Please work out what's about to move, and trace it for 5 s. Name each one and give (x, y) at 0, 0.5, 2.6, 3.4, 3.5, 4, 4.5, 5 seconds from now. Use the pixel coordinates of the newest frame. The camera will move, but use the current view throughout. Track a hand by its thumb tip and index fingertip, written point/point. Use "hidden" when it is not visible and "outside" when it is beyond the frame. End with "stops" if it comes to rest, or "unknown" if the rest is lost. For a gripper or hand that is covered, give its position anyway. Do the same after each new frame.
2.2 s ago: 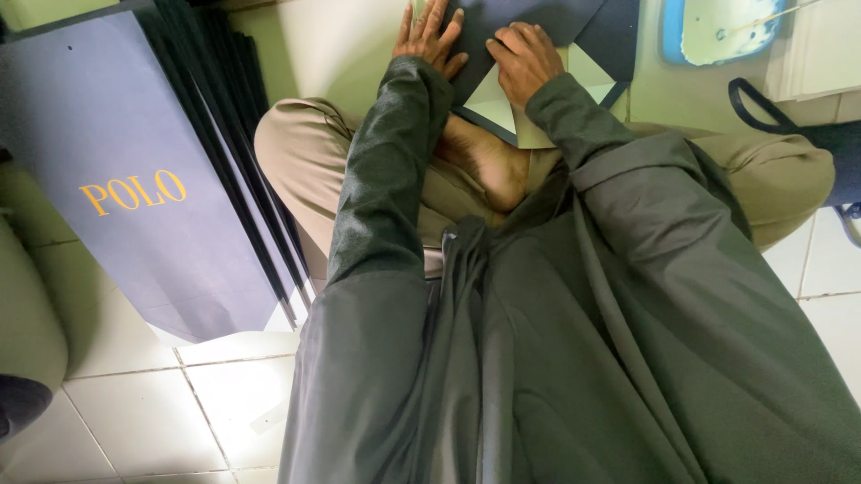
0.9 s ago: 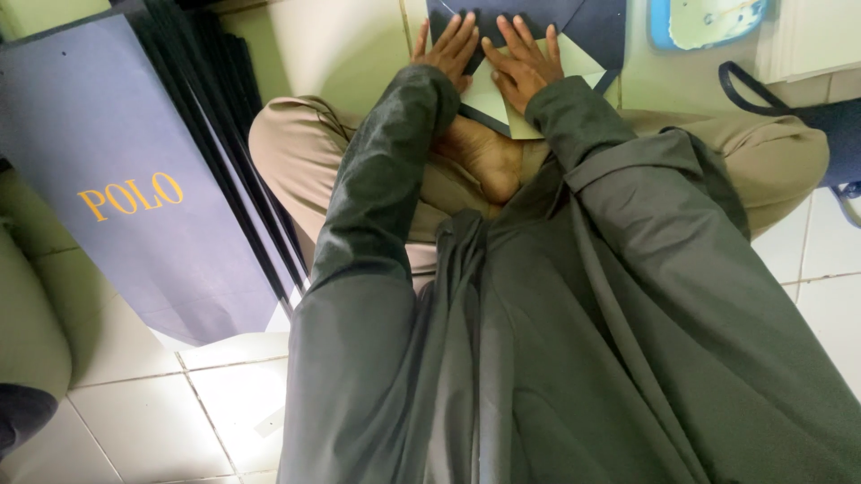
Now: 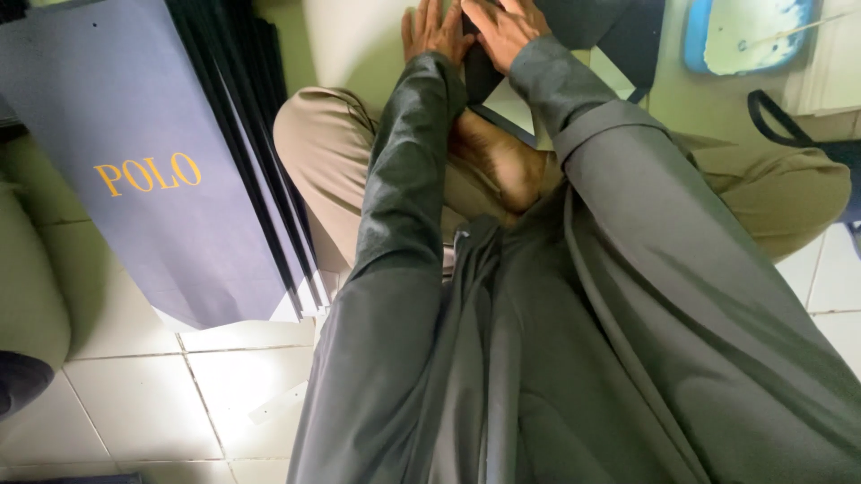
left hand: (470, 34)/outside (470, 29)/outside (470, 39)/outside (476, 27)/outside (476, 36)/outside (466, 29)/(480, 8) (470, 33)/outside (482, 40)/outside

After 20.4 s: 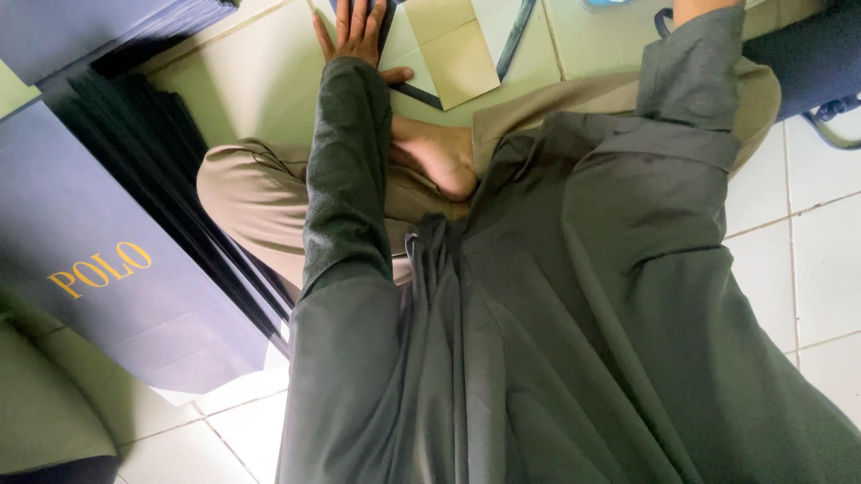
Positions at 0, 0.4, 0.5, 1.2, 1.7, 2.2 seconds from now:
thin wooden glue stick: hidden hidden (530, 41) (522, 56) (519, 68) (524, 55)

